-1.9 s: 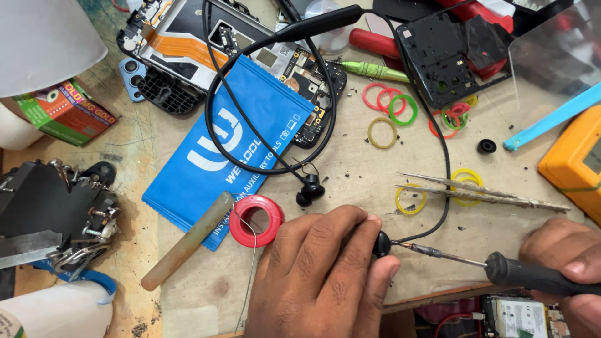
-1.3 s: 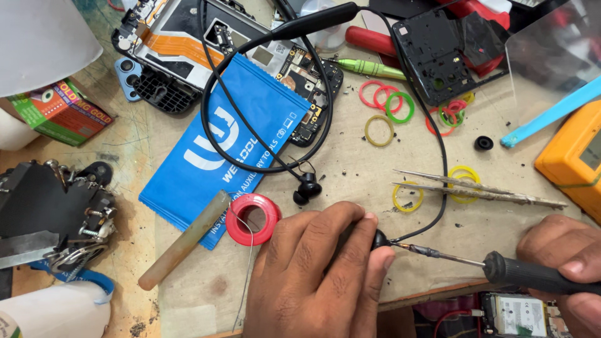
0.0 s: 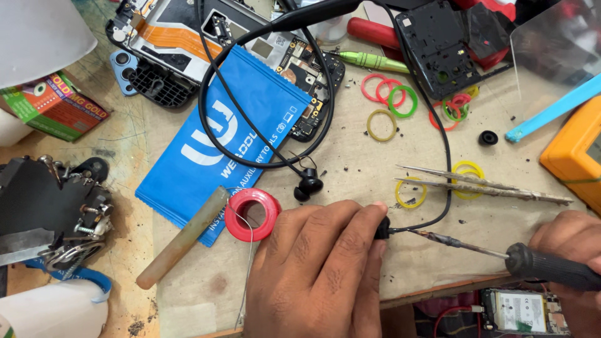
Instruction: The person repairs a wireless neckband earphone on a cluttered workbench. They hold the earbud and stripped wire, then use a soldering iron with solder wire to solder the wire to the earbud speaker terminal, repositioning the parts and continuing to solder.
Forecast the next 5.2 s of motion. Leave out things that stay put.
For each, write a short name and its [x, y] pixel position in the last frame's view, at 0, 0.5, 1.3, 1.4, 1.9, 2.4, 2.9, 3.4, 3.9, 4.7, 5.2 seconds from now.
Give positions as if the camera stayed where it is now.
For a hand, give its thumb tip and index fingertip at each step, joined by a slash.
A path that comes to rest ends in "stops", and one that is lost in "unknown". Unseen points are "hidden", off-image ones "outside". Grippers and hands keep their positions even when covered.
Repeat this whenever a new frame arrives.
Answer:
black-handled soldering iron: [519, 260] [507, 258] [499, 264] [500, 264] [504, 254] [498, 251] [495, 252] [494, 252] [492, 256] [517, 257] [510, 252]
left hand: [380, 253]/[379, 208] [379, 249]/[379, 206] [376, 246]/[379, 201] [377, 246]/[379, 201] [373, 241]/[378, 198] [372, 240]/[375, 204] [374, 241]/[377, 203] [372, 243]/[376, 203] [372, 243]/[376, 203] [378, 232]/[372, 214] [378, 226]/[372, 208]
right hand: [539, 271]/[559, 265] [563, 286]/[578, 256] [576, 288]/[571, 260] [575, 287]/[571, 261] [570, 281]/[575, 253] [570, 280]/[570, 246] [568, 283]/[567, 252] [565, 281]/[566, 251] [564, 285]/[563, 255] [557, 270]/[559, 266] [582, 276]/[575, 249]

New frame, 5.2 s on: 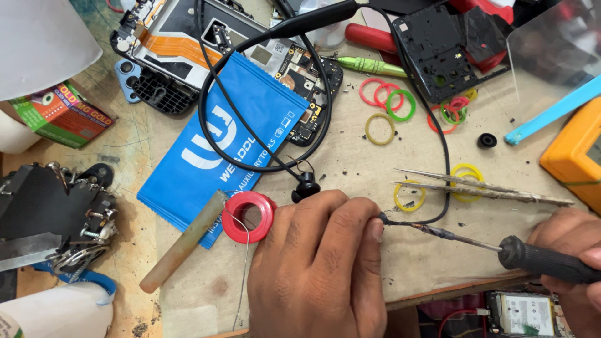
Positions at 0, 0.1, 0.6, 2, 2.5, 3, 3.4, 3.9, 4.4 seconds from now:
black-handled soldering iron: [514, 253] [515, 253] [516, 258] [531, 271] [523, 280] [497, 286] [498, 286] [497, 291] [499, 292]
black earbud on neckband earphone cable: [382, 219] [380, 221] [378, 234] [388, 281] [380, 281] [373, 273] [372, 271] [374, 272] [372, 263]
left hand: [377, 228]/[371, 210] [378, 241]/[372, 214] [375, 260]/[369, 222] [385, 290]/[381, 270] [383, 289]/[376, 268] [380, 292]/[370, 247] [378, 292]/[371, 242] [377, 291]/[373, 248] [378, 289]/[368, 282]
right hand: [587, 278]/[580, 250] [582, 277]/[578, 250] [581, 280]/[573, 263] [542, 275]/[563, 279] [540, 289]/[561, 285] [561, 300]/[562, 283] [566, 303]/[564, 280] [566, 310]/[567, 288] [557, 309]/[556, 293]

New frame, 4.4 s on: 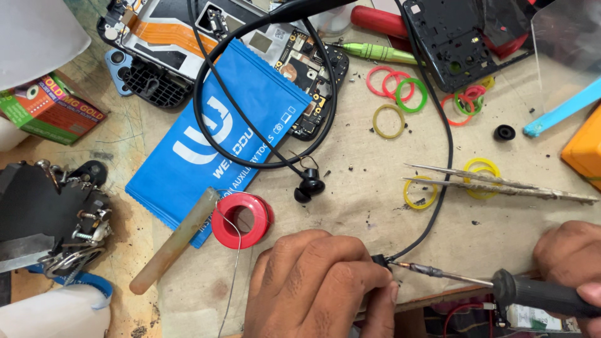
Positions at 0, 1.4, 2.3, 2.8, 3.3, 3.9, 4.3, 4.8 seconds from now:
black-handled soldering iron: [507, 287] [508, 291] [509, 303] [510, 299] [510, 300] [504, 299] [521, 295] [543, 298]
left hand: [386, 287]/[376, 281] [388, 285]/[374, 283] [394, 282]/[380, 279] [394, 283]/[382, 275] [394, 282]/[382, 274] [395, 283]/[383, 275] [397, 284]/[384, 278] [400, 287]/[384, 280]
right hand: [568, 305]/[568, 289] [588, 320]/[576, 295] [589, 311]/[555, 323] [588, 307]/[565, 320] [589, 309]/[563, 323] [583, 313]/[555, 321] [575, 320]/[578, 324] [561, 316]/outside

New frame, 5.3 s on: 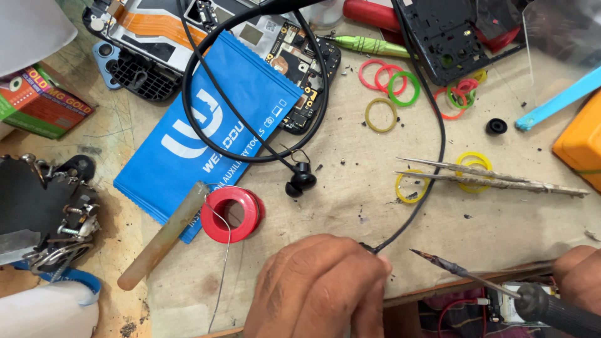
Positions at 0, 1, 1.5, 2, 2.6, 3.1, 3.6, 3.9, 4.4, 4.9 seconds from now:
black-handled soldering iron: [531, 302] [488, 301] [497, 294] [492, 294] [499, 292] [502, 289] [516, 281] [521, 277] [548, 275] [525, 288]
black earbud on neckband earphone cable: [367, 248] [366, 257] [366, 257] [366, 257] [366, 256] [369, 249] [362, 243] [376, 238] [372, 244] [374, 270]
left hand: [382, 266]/[375, 263] [376, 259]/[362, 226] [376, 261]/[360, 224] [376, 262]/[360, 222] [377, 259]/[353, 223] [377, 260]/[348, 221] [370, 260]/[354, 242] [387, 256]/[352, 224] [387, 264]/[354, 234] [365, 255]/[352, 252]
right hand: [563, 314]/[578, 316] [579, 317]/[544, 310] [578, 315]/[550, 327] [585, 312]/[543, 311] [562, 311]/[542, 314] [541, 311]/[547, 314] [545, 317]/[559, 305] [534, 300]/[555, 301] [537, 289]/[557, 290] [530, 302]/[550, 302]

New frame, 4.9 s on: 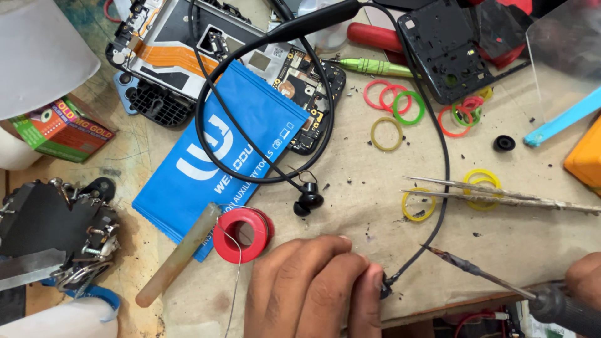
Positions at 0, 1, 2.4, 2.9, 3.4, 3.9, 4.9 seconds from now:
black-handled soldering iron: [547, 302] [572, 301] [510, 303] [504, 298] [502, 306] [508, 303] [498, 304]
black earbud on neckband earphone cable: [384, 285] [423, 312] [369, 269] stops
left hand: [376, 270]/[362, 268] [438, 327]/[411, 328] [376, 287]/[360, 257] [377, 286]/[362, 258] unknown
right hand: [552, 317]/[574, 317] [586, 332]/outside outside/[599, 324] [579, 325]/[565, 337] [600, 325]/[559, 323] [586, 321]/[558, 330] [576, 322]/[545, 331]

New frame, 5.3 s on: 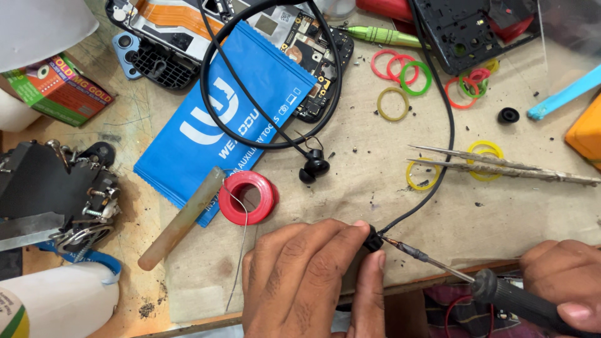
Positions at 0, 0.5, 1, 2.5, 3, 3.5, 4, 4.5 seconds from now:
right hand: [571, 303]/[533, 294] [559, 323]/[564, 299] [576, 305]/[535, 303] [582, 300]/[548, 307] [583, 313]/[554, 304] [551, 332]/[576, 301] [562, 315]/[541, 304] [568, 321]/[537, 305]

